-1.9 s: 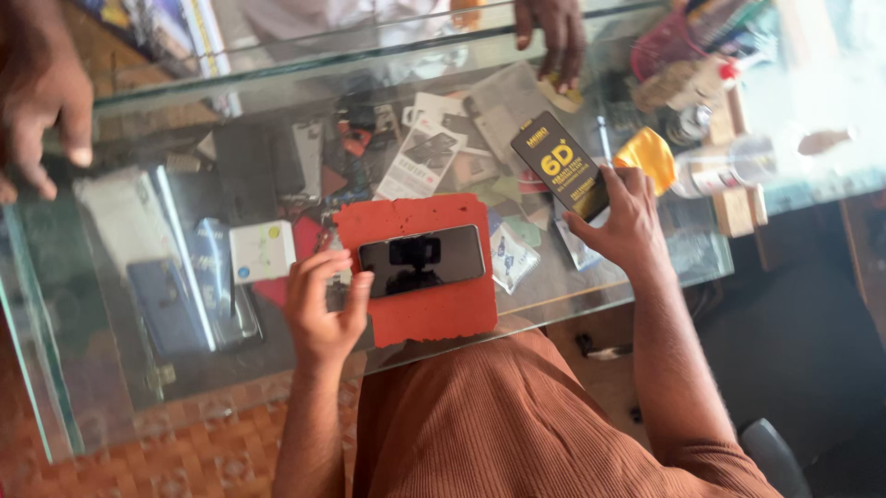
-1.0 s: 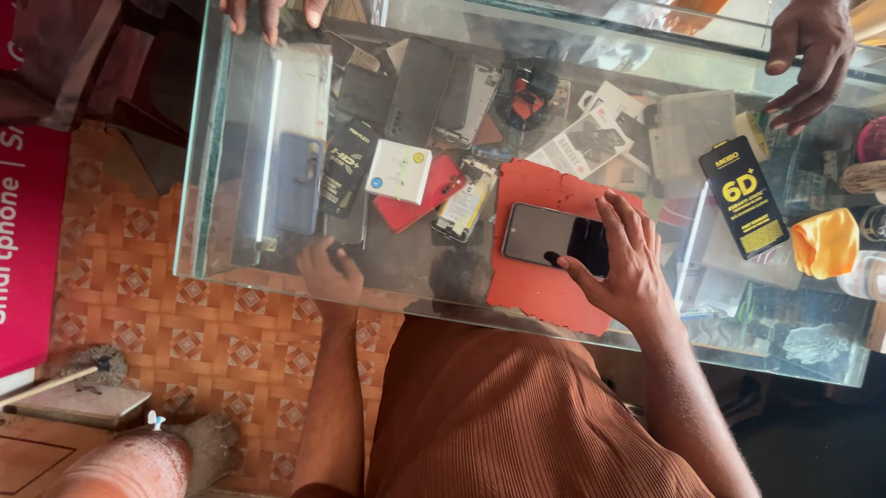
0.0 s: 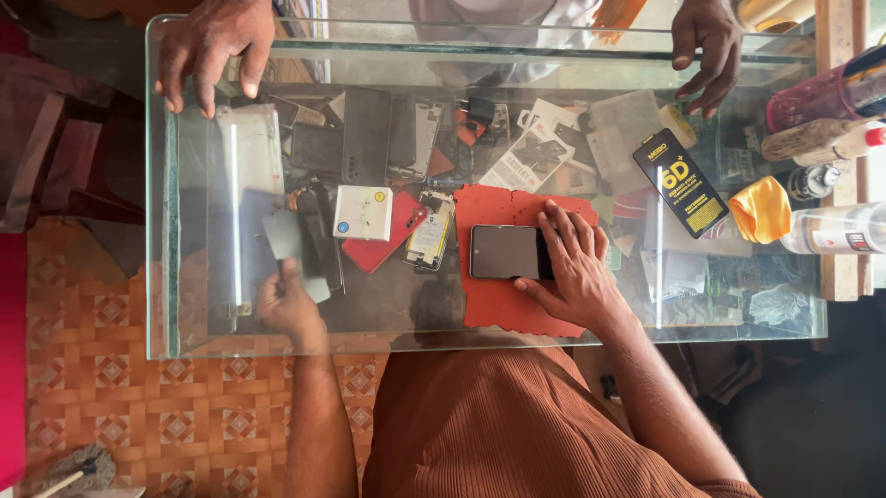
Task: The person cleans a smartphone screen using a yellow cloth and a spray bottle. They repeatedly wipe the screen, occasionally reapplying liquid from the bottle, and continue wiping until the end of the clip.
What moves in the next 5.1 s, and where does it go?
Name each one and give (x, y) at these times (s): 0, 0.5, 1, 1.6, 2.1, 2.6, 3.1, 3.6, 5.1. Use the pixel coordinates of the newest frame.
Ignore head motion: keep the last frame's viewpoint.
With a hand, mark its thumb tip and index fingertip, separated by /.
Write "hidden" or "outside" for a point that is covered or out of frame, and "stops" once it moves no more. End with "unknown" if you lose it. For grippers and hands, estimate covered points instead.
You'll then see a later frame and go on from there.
black smartphone: (523, 252) (525, 253) (532, 242) (553, 252) (553, 255) (550, 258) (552, 257) (556, 253) (559, 253)
black Pro-Flexi HD+ card: (302, 253) (222, 462) (606, 257) (617, 242) (620, 242) (616, 242) (616, 240) (617, 242) (608, 244)
left hand: (289, 260)/(284, 267) (261, 431)/(274, 454) (539, 276)/(541, 270) (550, 287)/(537, 236) (546, 289)/(535, 238) (546, 292)/(533, 238) (546, 291)/(535, 238) (551, 287)/(537, 235) (553, 285)/(538, 235)
right hand: (516, 284)/(545, 214) (546, 279)/(554, 230) (597, 253)/(601, 235) (606, 238)/(608, 230) (607, 238)/(606, 229) (601, 240)/(603, 230) stops

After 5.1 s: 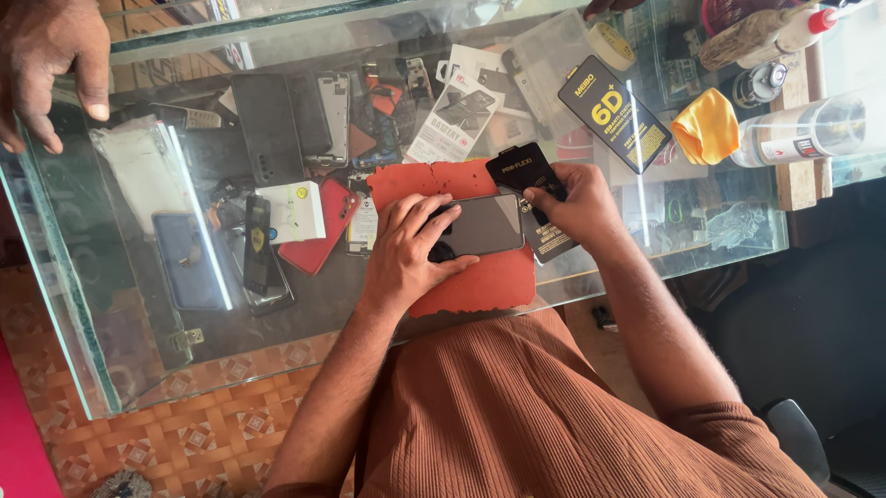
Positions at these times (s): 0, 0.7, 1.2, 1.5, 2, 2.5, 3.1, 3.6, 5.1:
black smartphone: (472, 227) (473, 228) (478, 227) (467, 217) (465, 215) (474, 212) (477, 211) (473, 212) (479, 201)
black Pro-Flexi HD+ card: (536, 202) (541, 220) (539, 203) (505, 179) (511, 175) (507, 185) (512, 194) (510, 198) (502, 199)
left hand: (478, 259)/(454, 209) (478, 261)/(454, 212) (482, 253)/(455, 198) (493, 236)/(456, 193) (441, 178)/(435, 163) (448, 179)/(437, 181) (444, 185)/(435, 188) (443, 192)/(437, 190) (439, 194)/(435, 196)
right hand: (528, 194)/(532, 189) (531, 213)/(533, 210) (539, 232)/(563, 176) (544, 210)/(544, 184) (528, 204)/(534, 188) (535, 208)/(539, 199) (530, 212)/(534, 202) (526, 215)/(531, 209) (518, 220)/(521, 217)

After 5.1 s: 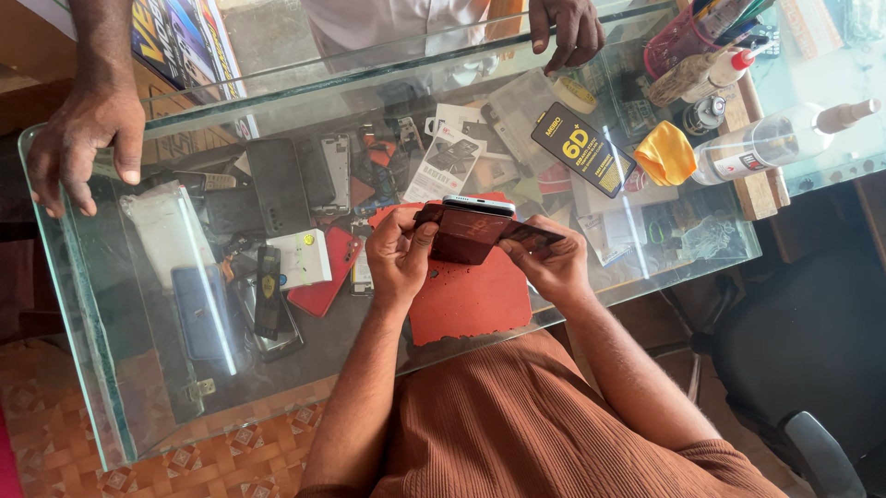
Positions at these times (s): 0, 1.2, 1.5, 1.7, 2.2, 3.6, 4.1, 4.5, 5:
black smartphone: (468, 230) (471, 231) (474, 229) (476, 229) (474, 220) (464, 211) (455, 199) (460, 203) (459, 206)
black Pro-Flexi HD+ card: (489, 227) (478, 230) (476, 228) (479, 233) (483, 238) (461, 233) (454, 240) (452, 241) (441, 246)
clear cracked screen protector: hidden hidden hidden hidden (472, 223) (465, 209) (456, 201) (459, 206) (451, 209)
left hand: (432, 226)/(427, 229) (428, 236)/(421, 248) (431, 235)/(422, 249) (431, 235)/(422, 248) (428, 233)/(424, 241) (401, 206)/(411, 209) (394, 207)/(405, 205) (391, 211)/(404, 203) (380, 216)/(397, 202)
right hand: (505, 244)/(508, 241) (502, 248)/(504, 244) (503, 247)/(504, 238) (503, 251)/(503, 246) (497, 256)/(497, 249) (457, 275)/(459, 285) (444, 282)/(443, 298) (443, 284)/(448, 305) (436, 292)/(442, 309)

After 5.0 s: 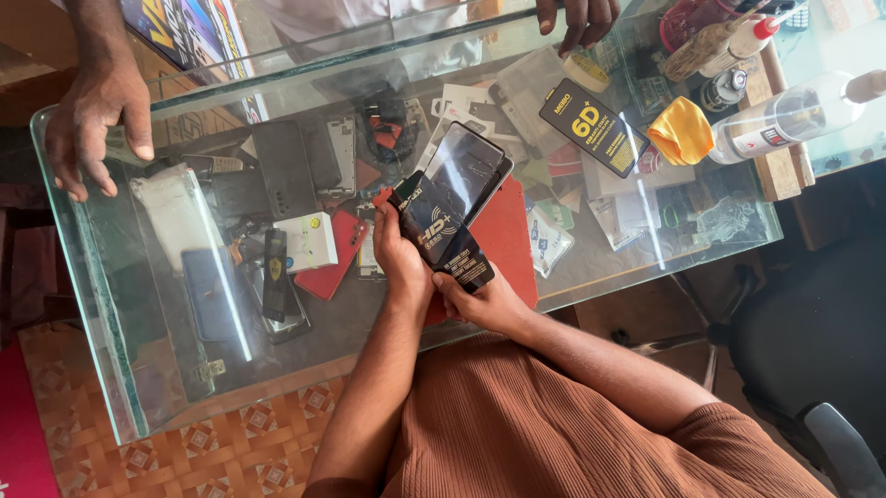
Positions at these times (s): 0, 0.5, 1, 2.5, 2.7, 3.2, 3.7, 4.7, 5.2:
black smartphone: (460, 191) (463, 222) (466, 241) (488, 243) stops
black Pro-Flexi HD+ card: (442, 231) (417, 259) (227, 323) (223, 338) stops
clear cracked screen protector: (453, 194) (424, 217) (242, 286) (236, 299) stops
yellow cloth: (681, 131) (681, 131) (681, 131) (562, 216) (543, 219) (548, 255) (586, 224) (644, 200) (631, 206)
clear spray bottle: (784, 120) (784, 120) (784, 120) (784, 120) (784, 120) (728, 170) (648, 252) (645, 246) (634, 250)
left hand: (382, 202)/(399, 188) (366, 219)/(387, 209) (161, 291)/(169, 305) (534, 209)/(549, 205) (515, 214)/(529, 218) (531, 256)/(534, 247) (559, 228)/(569, 214) (617, 217)/(630, 192) (601, 221)/(616, 192)
right hand: (438, 278)/(445, 295) (523, 208)/(487, 222) (515, 232)/(507, 229) (795, 119)/outside (790, 129)/outside (723, 155)/(839, 95) (650, 265)/(645, 191) (657, 256)/(664, 194) (645, 260)/(646, 204)

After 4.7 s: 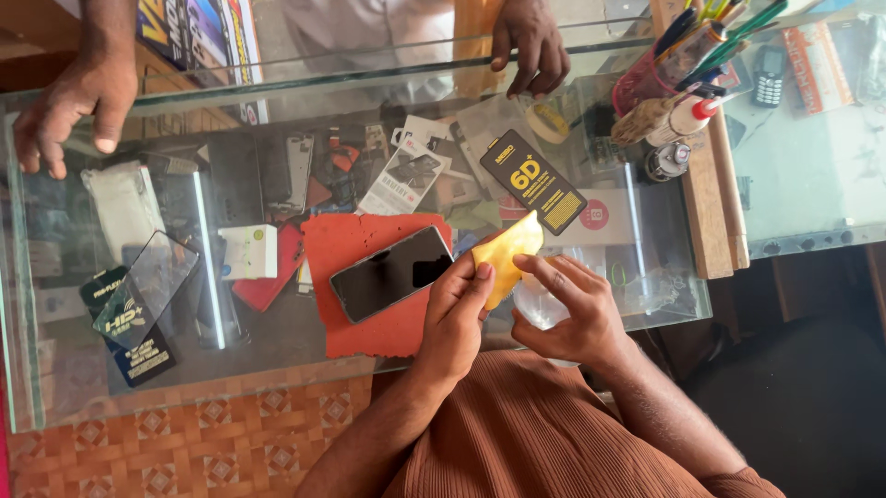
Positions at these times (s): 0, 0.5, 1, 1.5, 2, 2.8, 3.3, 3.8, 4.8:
black smartphone: (392, 274) (392, 274) (392, 274) (392, 274) (392, 274) (392, 274) (364, 275) (369, 274) (374, 277)
yellow cloth: (507, 256) (493, 259) (474, 256) (464, 256) (412, 260) (405, 285) (386, 267) (352, 272) (314, 289)
clear spray bottle: (547, 296) (536, 299) (511, 302) (501, 302) (681, 219) (670, 191) stops
left hand: (486, 267)/(507, 244) (467, 269)/(492, 243) (447, 265)/(474, 242) (437, 263)/(466, 242) (405, 259)/(410, 244) (382, 275)/(395, 253) (352, 331)/(290, 269) (347, 322)/(282, 265) (344, 323)/(280, 264)
right hand: (521, 311)/(524, 252) (510, 313)/(507, 260) (480, 311)/(477, 258) (466, 308)/(470, 253) (663, 195)/(768, 194) (409, 276)/(406, 267) (397, 277)/(383, 268) (356, 287)/(339, 272) (341, 313)/(322, 290)

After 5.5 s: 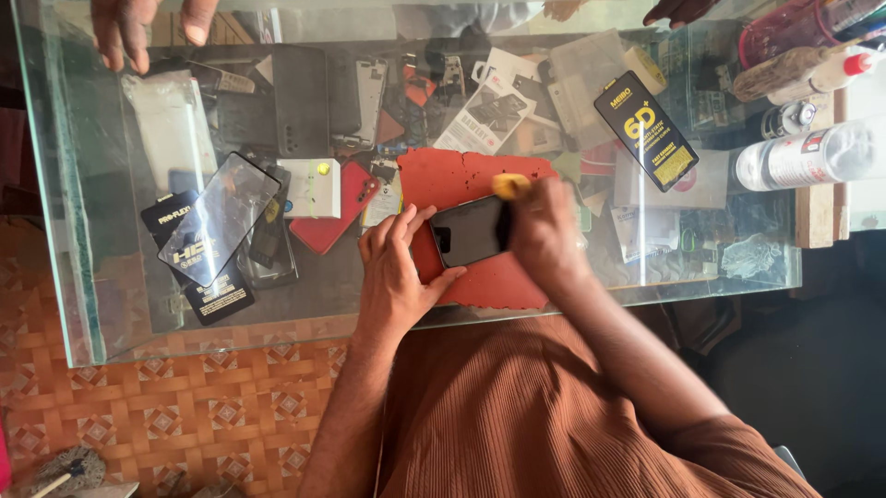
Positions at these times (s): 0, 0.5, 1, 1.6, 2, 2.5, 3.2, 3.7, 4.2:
black smartphone: (485, 228) (501, 216) (511, 213) (504, 213) (497, 214) (487, 225) (488, 252) (478, 259) (480, 254)
yellow cloth: (511, 185) (485, 203) (435, 240) (468, 266) (462, 269) (441, 257) (431, 259) (472, 219) (486, 218)
left hand: (462, 268)/(411, 207) (461, 267)/(417, 208) (452, 269)/(421, 209) (450, 270)/(423, 207) (447, 269)/(424, 207) (451, 263)/(424, 208) (450, 280)/(427, 218) (458, 283)/(425, 205) (462, 285)/(422, 211)
right hand: (516, 211)/(505, 194) (494, 229)/(491, 227) (460, 264)/(446, 247) (485, 287)/(466, 262) (475, 294)/(457, 269) (463, 270)/(438, 250) (458, 274)/(437, 258) (481, 234)/(463, 212) (498, 233)/(482, 216)

